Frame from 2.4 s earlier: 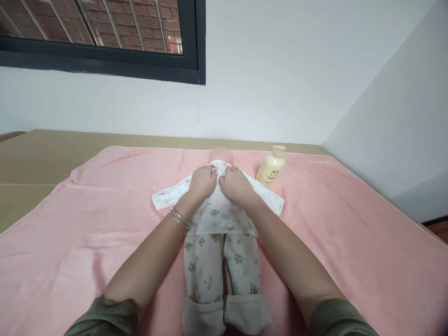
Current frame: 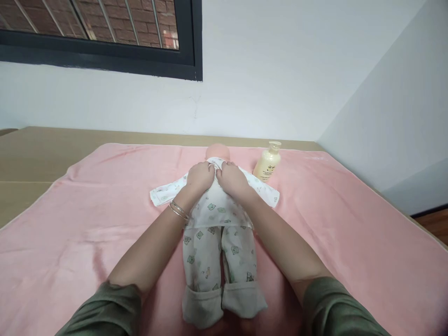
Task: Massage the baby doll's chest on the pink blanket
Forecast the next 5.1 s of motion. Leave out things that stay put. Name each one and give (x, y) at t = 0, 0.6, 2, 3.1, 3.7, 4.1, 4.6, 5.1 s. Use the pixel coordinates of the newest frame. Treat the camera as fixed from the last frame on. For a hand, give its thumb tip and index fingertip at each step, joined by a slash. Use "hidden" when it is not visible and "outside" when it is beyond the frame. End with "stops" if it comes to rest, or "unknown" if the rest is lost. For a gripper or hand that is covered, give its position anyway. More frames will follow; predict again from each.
right hand: (218, 168)/(221, 169) (219, 178)/(219, 173) (220, 168)/(224, 175) (217, 169)/(221, 171) (217, 170)/(221, 173) (220, 165)/(226, 171) (222, 162)/(228, 166) (202, 176)/(210, 163)

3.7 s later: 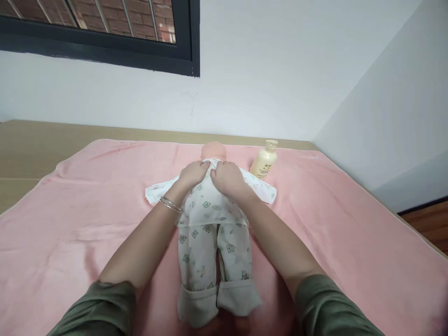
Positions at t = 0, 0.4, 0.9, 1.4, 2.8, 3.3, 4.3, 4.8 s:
left hand: (208, 161)/(207, 169) (213, 166)/(210, 169) (210, 161)/(207, 169) (173, 132)/(176, 140) (183, 135)/(186, 140) (248, 150)/(250, 154) (242, 136)/(250, 141) (191, 134)/(205, 124)
right hand: (213, 168)/(217, 171) (216, 163)/(223, 169) (218, 160)/(224, 164) (199, 174)/(206, 161) (232, 152)/(232, 140) (319, 142)/(320, 130) (257, 139)/(258, 143) (256, 139)/(258, 143)

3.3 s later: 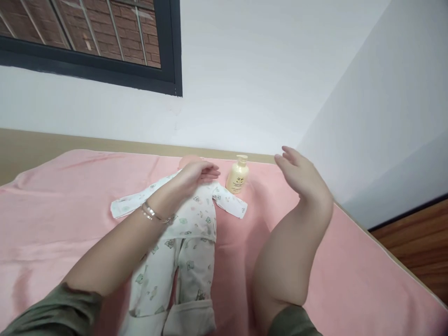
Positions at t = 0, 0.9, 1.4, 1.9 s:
left hand: (215, 161)/(218, 166) (213, 149)/(223, 154) (152, 145)/(171, 136) (118, 130)/(145, 118)
right hand: (275, 156)/(279, 146) (227, 152)/(232, 156) stops

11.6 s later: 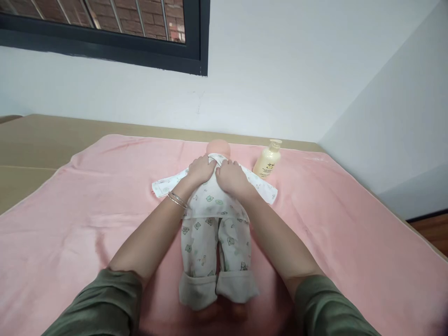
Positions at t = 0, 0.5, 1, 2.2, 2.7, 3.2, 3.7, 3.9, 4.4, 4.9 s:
left hand: (214, 158)/(211, 162) (217, 163)/(215, 164) (219, 171)/(216, 165) (217, 164)/(213, 162) (217, 163)/(213, 162) (217, 164)/(215, 162) (211, 158)/(208, 163) (217, 167)/(215, 164) (215, 163)/(211, 164) unknown

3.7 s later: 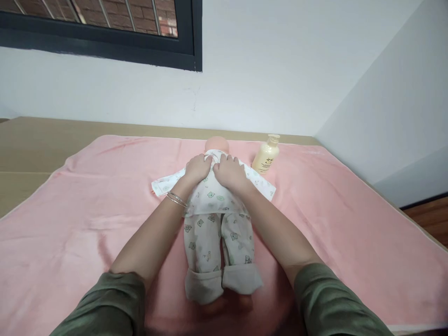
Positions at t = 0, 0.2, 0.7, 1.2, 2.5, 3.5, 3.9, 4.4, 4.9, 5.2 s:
left hand: (209, 155)/(207, 161) (216, 164)/(214, 162) (214, 161)/(209, 161) unknown
right hand: (216, 163)/(220, 159) (220, 156)/(223, 160) (217, 159)/(222, 159) (216, 164)/(224, 159) (222, 158)/(225, 161) (219, 162)/(225, 159) (222, 157)/(225, 159) (220, 159)/(224, 160) (213, 166)/(219, 156) (223, 153)/(225, 159)

